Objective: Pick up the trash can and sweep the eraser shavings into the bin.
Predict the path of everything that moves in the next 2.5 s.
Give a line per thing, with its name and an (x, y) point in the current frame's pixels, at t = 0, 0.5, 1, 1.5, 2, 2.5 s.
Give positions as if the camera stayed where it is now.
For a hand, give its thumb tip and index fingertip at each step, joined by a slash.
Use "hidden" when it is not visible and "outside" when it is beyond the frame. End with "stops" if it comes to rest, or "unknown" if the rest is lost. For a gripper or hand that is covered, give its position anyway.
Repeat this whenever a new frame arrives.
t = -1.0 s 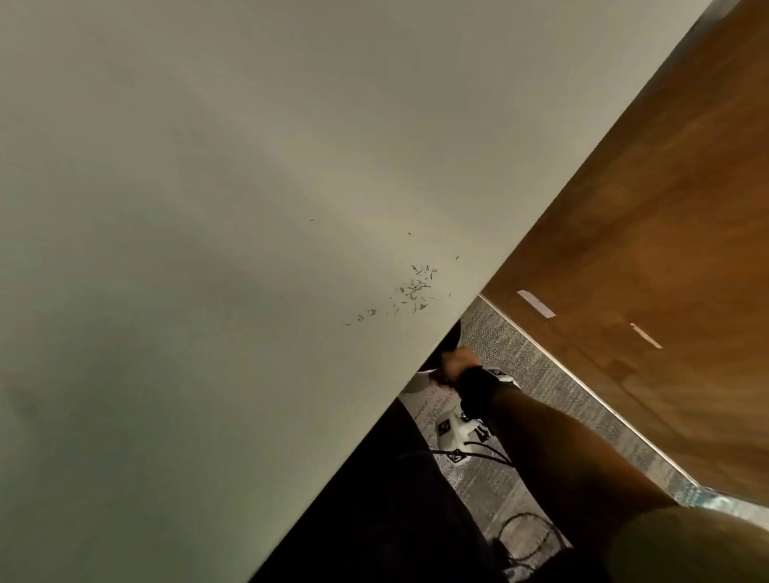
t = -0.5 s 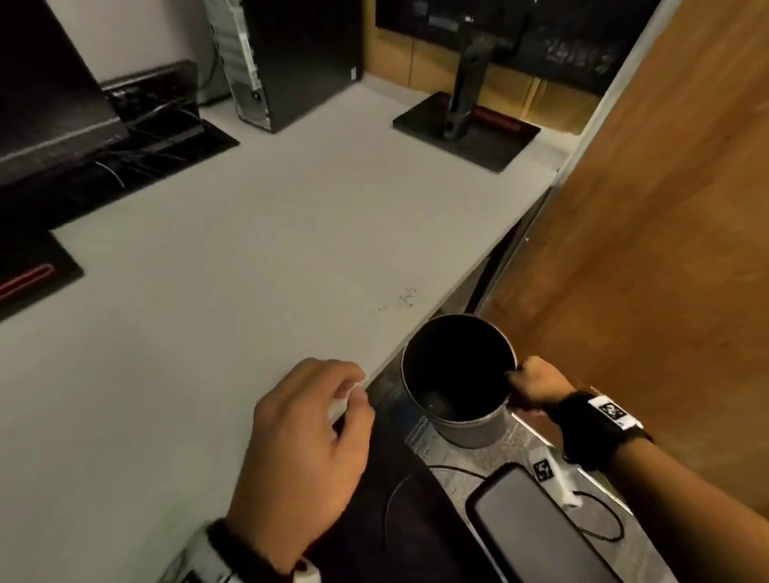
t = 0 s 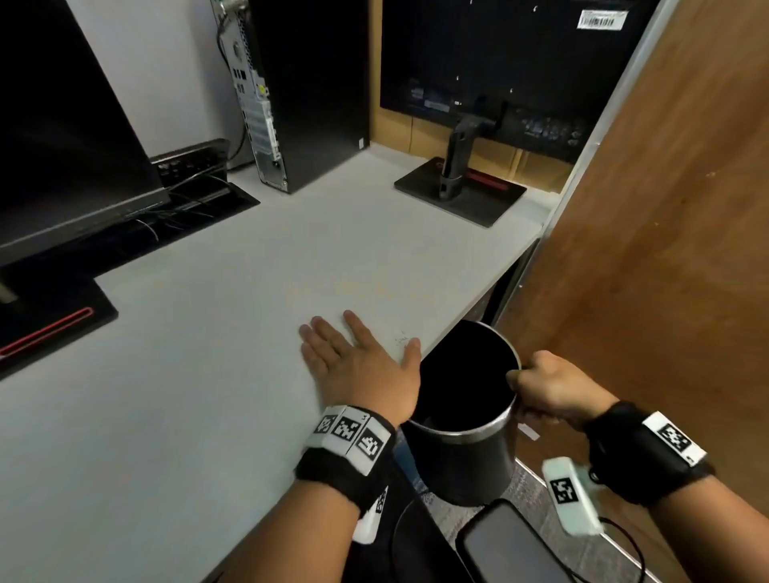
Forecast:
black trash can with silver rim: (464, 411) (469, 407) (493, 408) (491, 403) (493, 402) (487, 388)
left hand: (410, 340)/(341, 314) (439, 330)/(386, 295) (492, 359)/(454, 314) (495, 376)/(465, 326) (513, 344)/(478, 306) (470, 339)/(437, 305)
right hand: (514, 383)/(522, 410) (519, 386)/(530, 413) (522, 384)/(532, 414) (517, 380)/(519, 402) (522, 373)/(527, 397) (522, 369)/(525, 391)

